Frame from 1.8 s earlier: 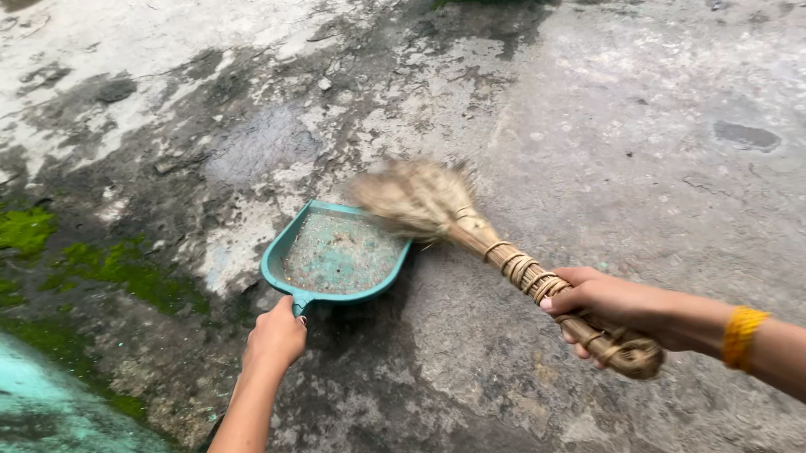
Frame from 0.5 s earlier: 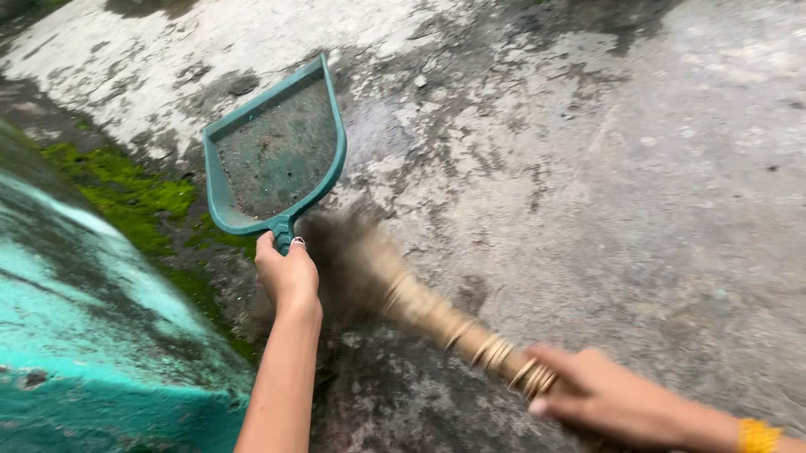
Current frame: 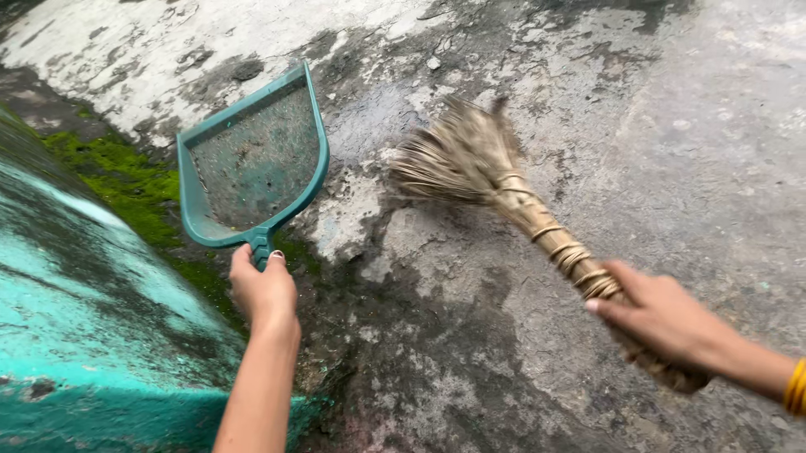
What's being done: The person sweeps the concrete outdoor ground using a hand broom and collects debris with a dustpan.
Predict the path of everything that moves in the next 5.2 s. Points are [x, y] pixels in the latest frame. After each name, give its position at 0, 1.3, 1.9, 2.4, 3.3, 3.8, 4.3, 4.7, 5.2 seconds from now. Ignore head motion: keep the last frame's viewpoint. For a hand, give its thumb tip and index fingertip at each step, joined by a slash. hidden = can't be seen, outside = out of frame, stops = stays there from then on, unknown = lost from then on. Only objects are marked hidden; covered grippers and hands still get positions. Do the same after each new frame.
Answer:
teal plastic dustpan: [254, 165] [316, 139] [314, 106] [337, 114] [417, 198] [404, 218] [397, 231] [392, 247] [418, 244]
straw hand broom: [535, 226] [555, 194] [560, 185] [644, 142] [567, 187] [721, 112] [561, 184] [558, 200] [721, 149]
left hand: [277, 256]/[261, 248] [363, 232]/[338, 221] [290, 226]/[266, 195] [300, 218]/[280, 187] [380, 251]/[376, 233] [358, 281]/[348, 259] [350, 297]/[340, 276] [349, 321]/[336, 297] [362, 312]/[355, 286]
right hand: [588, 303]/[594, 287] [609, 277]/[621, 267] [637, 268]/[640, 253] [688, 227]/[699, 226] [642, 257]/[640, 225] [740, 170]/[757, 171] [656, 260]/[649, 237] [630, 272]/[629, 251] [742, 217]/[732, 217]

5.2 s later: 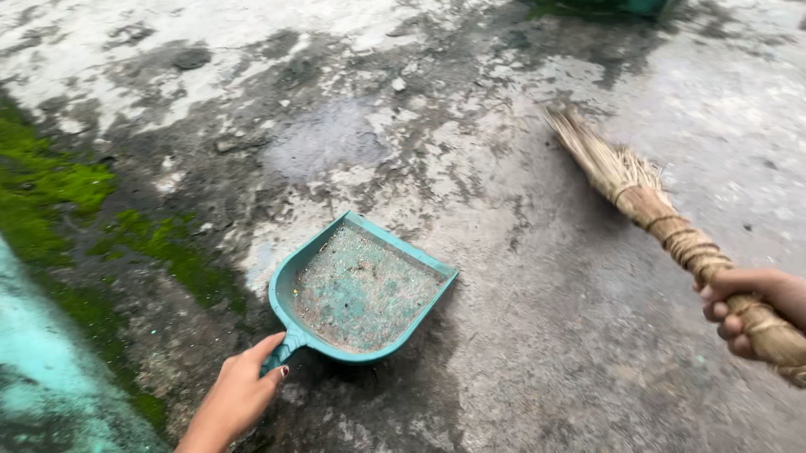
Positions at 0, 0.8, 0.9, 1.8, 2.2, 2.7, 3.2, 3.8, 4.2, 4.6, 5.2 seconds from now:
teal plastic dustpan: [359, 291] [400, 268] [418, 252] [480, 240] [456, 250] [366, 237] [148, 215] [305, 184] [398, 253] [404, 278] [361, 258]
straw hand broom: [673, 232] [518, 247] [556, 237] [604, 264] [782, 318] [645, 263] [369, 343] [616, 243] [756, 273] [534, 276] [702, 240]
left hand: [284, 371]/[280, 337] [337, 341]/[328, 305] [353, 326]/[343, 292] [425, 287]/[421, 259] [390, 306]/[385, 275] [335, 322]/[315, 295] [217, 327]/[185, 318] [301, 293]/[273, 268] [331, 321]/[328, 287] [344, 340]/[342, 305] [319, 331]/[305, 303]
right hand: [687, 306]/[675, 299] [546, 334]/[544, 290] [569, 298]/[570, 273] [644, 341]/[640, 311] [747, 358]/[748, 367] [659, 343]/[669, 309] [466, 410]/[439, 353] [633, 293]/[640, 267] [734, 306]/[742, 309] [589, 350]/[584, 313] [679, 266]/[683, 265]

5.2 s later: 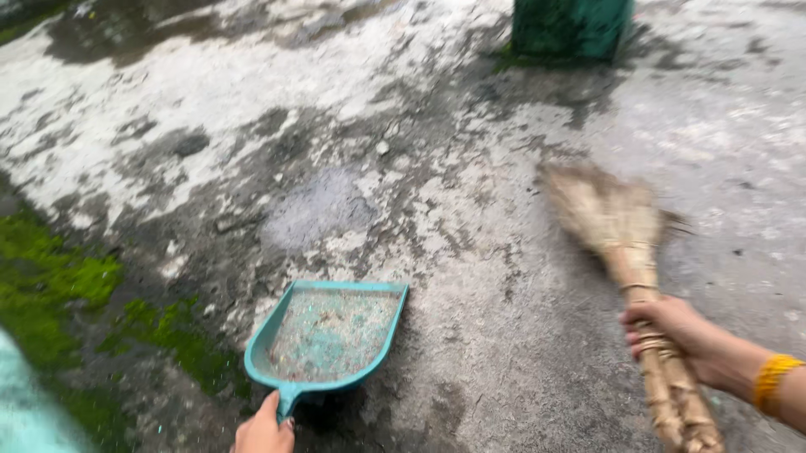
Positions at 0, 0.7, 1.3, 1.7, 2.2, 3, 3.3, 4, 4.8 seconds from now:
teal plastic dustpan: [327, 336] [325, 380] [150, 348] [39, 364] [91, 374] [272, 267] [354, 249] [477, 261] [753, 222]
straw hand broom: [637, 289] [514, 306] [466, 302] outside [426, 348] [551, 290] [701, 251] [774, 269] outside
left hand: [287, 423]/[272, 393] outside outside outside outside [272, 382]/[243, 359] [331, 345]/[311, 318] [426, 323]/[425, 292] [656, 269]/[654, 242]
right hand: [620, 318]/[626, 314] [509, 343]/[517, 318] [459, 342]/[472, 313] outside [426, 419]/[445, 375] [573, 334]/[574, 307] [712, 282]/[707, 269] [757, 311]/[773, 299] outside

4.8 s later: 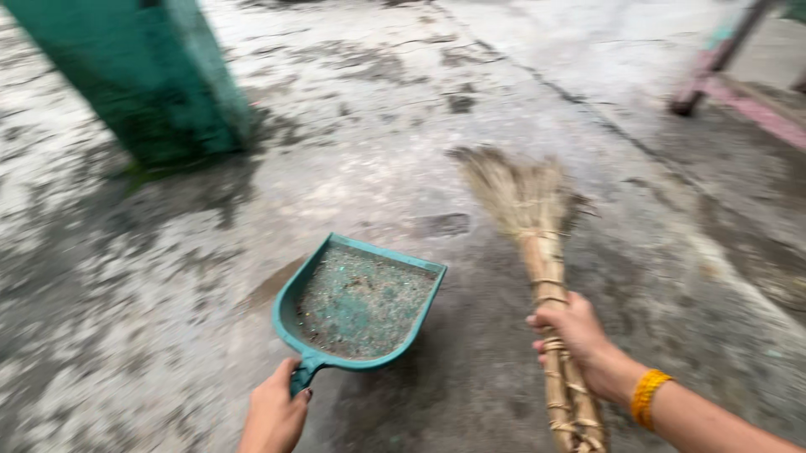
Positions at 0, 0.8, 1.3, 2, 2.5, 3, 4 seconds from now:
teal plastic dustpan: [358, 305] [428, 266] [425, 269] [500, 288] [553, 285] [537, 320] [599, 320]
straw hand broom: [547, 286] [672, 258] [559, 272] [678, 324] outside [717, 368] outside
left hand: [307, 393]/[296, 364] [391, 325]/[383, 300] [383, 305]/[380, 288] [447, 332]/[445, 307] [489, 326]/[487, 300] [483, 357]/[480, 328] [528, 354]/[529, 327]
right hand: [530, 321]/[541, 304] [651, 279]/[654, 283] [611, 304]/[591, 284] [708, 373]/[708, 367] outside [763, 449]/[748, 427] outside

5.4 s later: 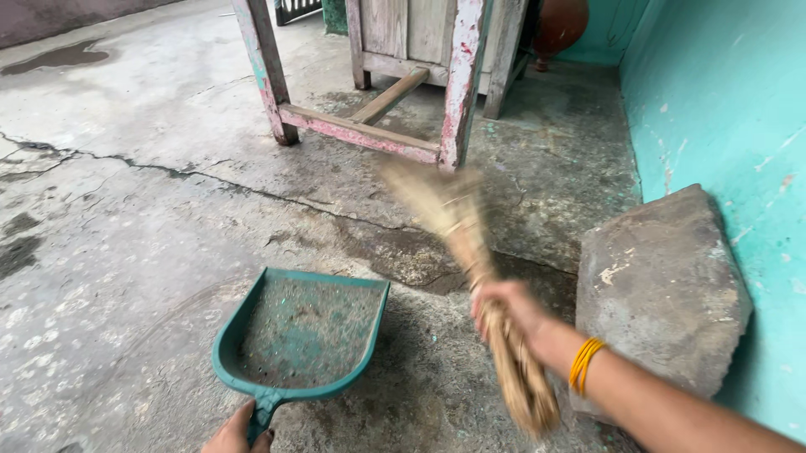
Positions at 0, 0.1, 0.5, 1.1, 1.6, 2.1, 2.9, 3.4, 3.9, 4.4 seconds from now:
teal plastic dustpan: [302, 335] [307, 324] [311, 301] [284, 298] [286, 310] [269, 329] [224, 366] [196, 380] [152, 426] [141, 439]
straw hand broom: [477, 272] [513, 240] [488, 282] [532, 259] [475, 267] [467, 276] [421, 273] [358, 281] [332, 273] [274, 372]
left hand: [266, 436]/[249, 401] [279, 422]/[259, 392] [305, 398]/[279, 368] [277, 406]/[251, 371] [276, 409]/[255, 377] [245, 432]/[229, 395] outside/[169, 432] outside outside outside
right hand: [471, 304]/[473, 307] [501, 275]/[497, 286] [500, 335]/[510, 288] [509, 293]/[531, 272] [482, 305]/[494, 275] [473, 310]/[483, 278] [424, 324]/[441, 311] [409, 339]/[410, 303] [349, 313]/[363, 291] [376, 418]/[352, 371]

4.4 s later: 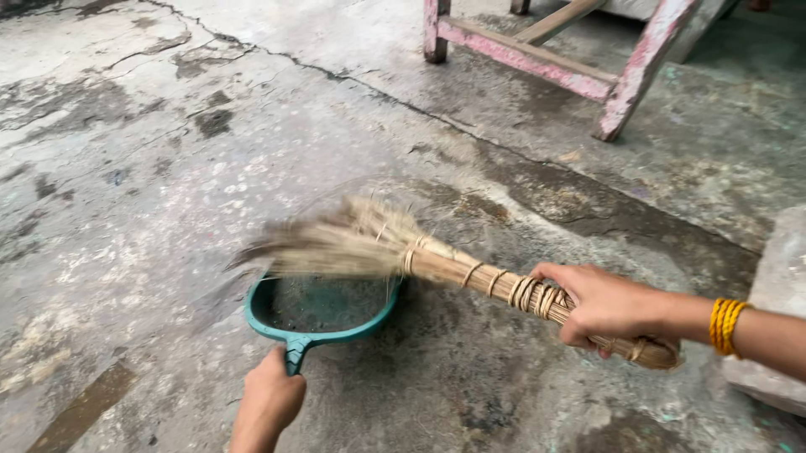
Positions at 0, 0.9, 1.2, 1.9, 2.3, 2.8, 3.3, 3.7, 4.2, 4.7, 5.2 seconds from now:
teal plastic dustpan: [324, 296] [303, 298] [221, 351] [187, 378] [127, 419] outside outside outside outside outside outside
straw hand broom: [460, 271] [486, 239] [486, 237] [415, 219] [306, 343] [351, 228] [124, 450] [213, 355] outside outside outside
left hand: [289, 379]/[284, 352] [233, 396]/[236, 367] outside/[146, 441] outside outside outside outside outside outside outside outside
right hand: [569, 340]/[534, 289] [556, 336]/[539, 284] [515, 298]/[522, 274] [446, 276]/[443, 254] [401, 381]/[385, 340] [362, 269]/[377, 265] outside/[218, 434] [262, 417]/[268, 366] outside/[188, 450] outside outside

